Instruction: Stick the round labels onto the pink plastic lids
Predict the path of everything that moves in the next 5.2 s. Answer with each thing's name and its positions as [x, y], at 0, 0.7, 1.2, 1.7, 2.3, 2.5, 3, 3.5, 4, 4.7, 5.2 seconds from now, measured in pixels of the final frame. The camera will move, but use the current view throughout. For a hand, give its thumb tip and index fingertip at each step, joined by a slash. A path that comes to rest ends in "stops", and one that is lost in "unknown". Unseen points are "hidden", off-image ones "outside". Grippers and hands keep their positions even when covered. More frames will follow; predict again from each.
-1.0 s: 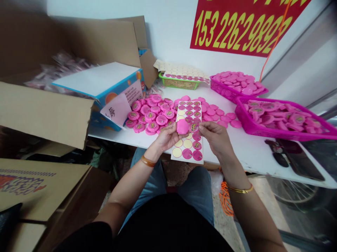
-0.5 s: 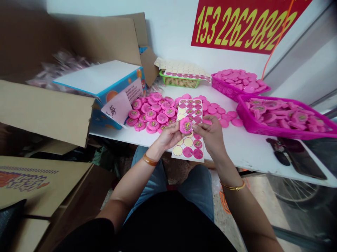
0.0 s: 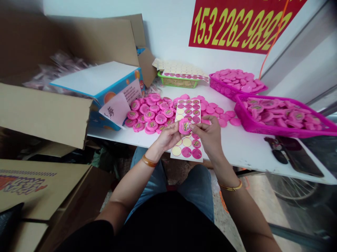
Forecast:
sheet of round labels: [188, 135] [188, 135] [188, 135] [187, 129] [191, 137] [192, 132] [198, 120] [186, 124] stops
pink plastic lid: [185, 127] [185, 127] [186, 129] [157, 156] hidden hidden hidden [154, 128] [163, 130] [179, 131] [179, 131]
round pink and gold label: [186, 127] [186, 127] [188, 129] [158, 156] hidden hidden hidden hidden hidden hidden hidden
round pink label: [186, 152] [186, 152] [186, 152] [186, 152] [198, 163] [202, 159] [194, 145] [188, 137] [189, 134] [188, 127] [182, 132]
left hand: [181, 125]/[183, 126] [181, 125]/[186, 125] [183, 128]/[185, 130] [159, 149]/[165, 149] [197, 167]/[196, 160] [201, 161]/[198, 157] [190, 130]/[184, 137] [155, 117]/[159, 124] [158, 125]/[168, 124] [175, 129]/[181, 123] [175, 128]/[183, 123]
right hand: [191, 125]/[203, 119] [191, 126]/[203, 120] [188, 131]/[199, 120] [191, 151]/[192, 144] [201, 159]/[199, 155] [206, 155]/[203, 152] [199, 146]/[198, 145] [195, 137]/[195, 138] [197, 134]/[196, 135] [193, 133]/[193, 126] [187, 131]/[184, 118]

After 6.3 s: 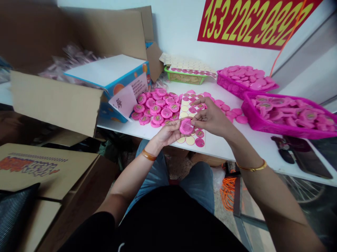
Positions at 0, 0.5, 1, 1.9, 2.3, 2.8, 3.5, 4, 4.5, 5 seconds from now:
sheet of round labels: [192, 118] [192, 118] [192, 118] [192, 118] [192, 118] [192, 118] [194, 123] [194, 128] [199, 124] [201, 119]
pink plastic lid: [186, 127] [186, 127] [186, 128] [186, 127] [187, 128] [186, 127] [179, 118] hidden hidden hidden
round pink label: [200, 142] [200, 142] [200, 142] [200, 142] [200, 142] [200, 142] [204, 147] [201, 156] [212, 148] [215, 143]
round pink and gold label: [200, 133] [200, 133] [200, 133] hidden hidden hidden hidden [201, 146] hidden hidden
round pink label: hidden hidden hidden hidden hidden hidden [203, 130] [201, 137] hidden hidden
left hand: [182, 123]/[189, 118] [182, 123]/[190, 119] [182, 124]/[190, 120] [183, 123]/[191, 119] [183, 124]/[191, 120] [183, 123]/[190, 119] [187, 121]/[181, 114] [199, 156]/[197, 148] [214, 149]/[212, 142] [217, 146]/[214, 139]
right hand: [192, 125]/[193, 107] [192, 126]/[192, 108] [190, 127]/[191, 108] [194, 126]/[191, 107] [189, 129]/[191, 108] [189, 125]/[195, 117] [195, 152]/[197, 140] [208, 153]/[202, 144] [217, 146]/[215, 142] [221, 141]/[219, 138]

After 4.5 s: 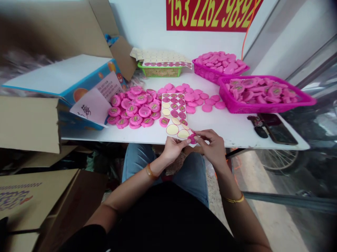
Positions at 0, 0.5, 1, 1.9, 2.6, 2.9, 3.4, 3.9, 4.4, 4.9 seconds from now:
pink plastic lid: hidden hidden hidden hidden hidden [182, 98] [171, 113] [167, 113] [174, 113] [172, 126]
round pink label: [193, 139] [195, 133] [193, 134] [193, 138] [201, 126] [202, 116] [190, 112] [186, 110] [183, 109] [180, 108]
left hand: [193, 140]/[191, 134] [195, 136]/[192, 130] [189, 135]/[187, 128] [163, 124]/[157, 118] [195, 113]/[193, 104] [184, 93]/[184, 99] [167, 108]/[171, 104] [163, 114]/[165, 102] [178, 122]/[166, 111] [167, 121]/[172, 120]
right hand: [195, 136]/[194, 133] [199, 131]/[197, 128] [198, 131]/[195, 130] [197, 136]/[193, 136] [206, 122]/[206, 126] [208, 114]/[207, 117] [193, 115]/[195, 109] [190, 113]/[194, 109] [183, 113]/[193, 102] [176, 125]/[180, 101]

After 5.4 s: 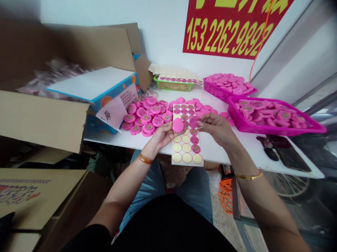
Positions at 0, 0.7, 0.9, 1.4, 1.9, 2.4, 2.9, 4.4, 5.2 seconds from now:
sheet of round labels: [186, 134] [186, 134] [186, 134] [186, 134] [186, 134] [186, 134] [186, 134] [198, 154] [183, 146]
pink plastic lid: [178, 126] [181, 126] [182, 127] [182, 127] [184, 128] [184, 128] [183, 128] [180, 168] hidden
round pink label: [194, 122] [186, 128] [183, 128] [183, 128] [185, 129] [185, 128] [185, 129] hidden hidden
round pink and gold label: [196, 148] [196, 148] [196, 148] [196, 148] [196, 148] [196, 148] [196, 148] [216, 163] [207, 128]
round pink label: [195, 140] [195, 140] [195, 140] [195, 140] [195, 140] [195, 140] [195, 140] [209, 156] hidden
left hand: [174, 124]/[177, 118] [177, 127]/[179, 124] [178, 128]/[182, 122] [178, 128]/[181, 122] [180, 128]/[184, 121] [180, 127]/[185, 121] [180, 128]/[184, 122] [186, 172]/[195, 165] [207, 128]/[205, 129]
right hand: [199, 125]/[201, 120] [192, 128]/[194, 126] [187, 128]/[194, 123] [190, 127]/[200, 120] [191, 127]/[201, 118] [190, 127]/[202, 117] [190, 128]/[198, 116] [227, 175]/[226, 162] [213, 128]/[212, 126]

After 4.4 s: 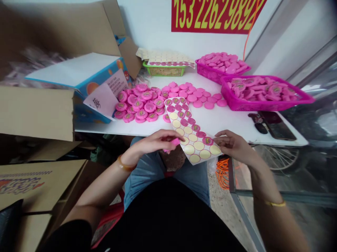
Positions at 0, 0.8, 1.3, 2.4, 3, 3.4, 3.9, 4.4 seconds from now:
sheet of round labels: [190, 133] [176, 127] [177, 125] [180, 122] [170, 118] stops
pink plastic lid: [172, 145] hidden hidden hidden [177, 103] [178, 105] [178, 103] [178, 110]
round pink and gold label: [208, 141] [199, 109] [197, 110] [201, 105] [193, 102] [195, 105] [195, 107] [184, 108]
round pink label: [201, 134] hidden hidden hidden [187, 111] [187, 111] [187, 111] hidden
left hand: [177, 147]/[186, 142] [198, 108]/[196, 109] [192, 115]/[199, 110] [192, 113]/[192, 106] [172, 98]/[181, 96] [178, 110]/[181, 98] [178, 106]/[179, 100] [173, 109]/[170, 113]
right hand: [218, 150]/[217, 138] [204, 108]/[203, 106] [198, 109]/[198, 107] [206, 104]/[207, 108] [198, 102]/[200, 104] [199, 106]/[201, 108] [199, 108]/[201, 109] [190, 109]/[192, 110]

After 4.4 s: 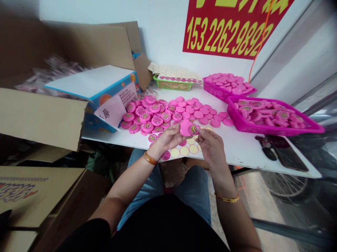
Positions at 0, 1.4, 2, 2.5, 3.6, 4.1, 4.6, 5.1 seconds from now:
sheet of round labels: [181, 145] [181, 145] [181, 145] [181, 145] [181, 145] [181, 145] [185, 144] [194, 149]
round pink and gold label: [194, 130] [190, 130] [190, 130] [188, 130] [189, 131] [188, 131] [189, 124] hidden
left hand: [181, 127]/[178, 130] [183, 129]/[183, 131] [183, 129]/[186, 129] [183, 129]/[183, 130] [185, 131]/[180, 134] [183, 130]/[182, 133] [184, 125]/[187, 121] [199, 137]/[197, 133]
right hand: [200, 130]/[201, 131] [194, 130]/[195, 132] [194, 129]/[196, 132] [193, 130]/[195, 132] [188, 131]/[196, 134] [197, 126]/[195, 132] [194, 152]/[195, 146] [205, 138]/[204, 132]

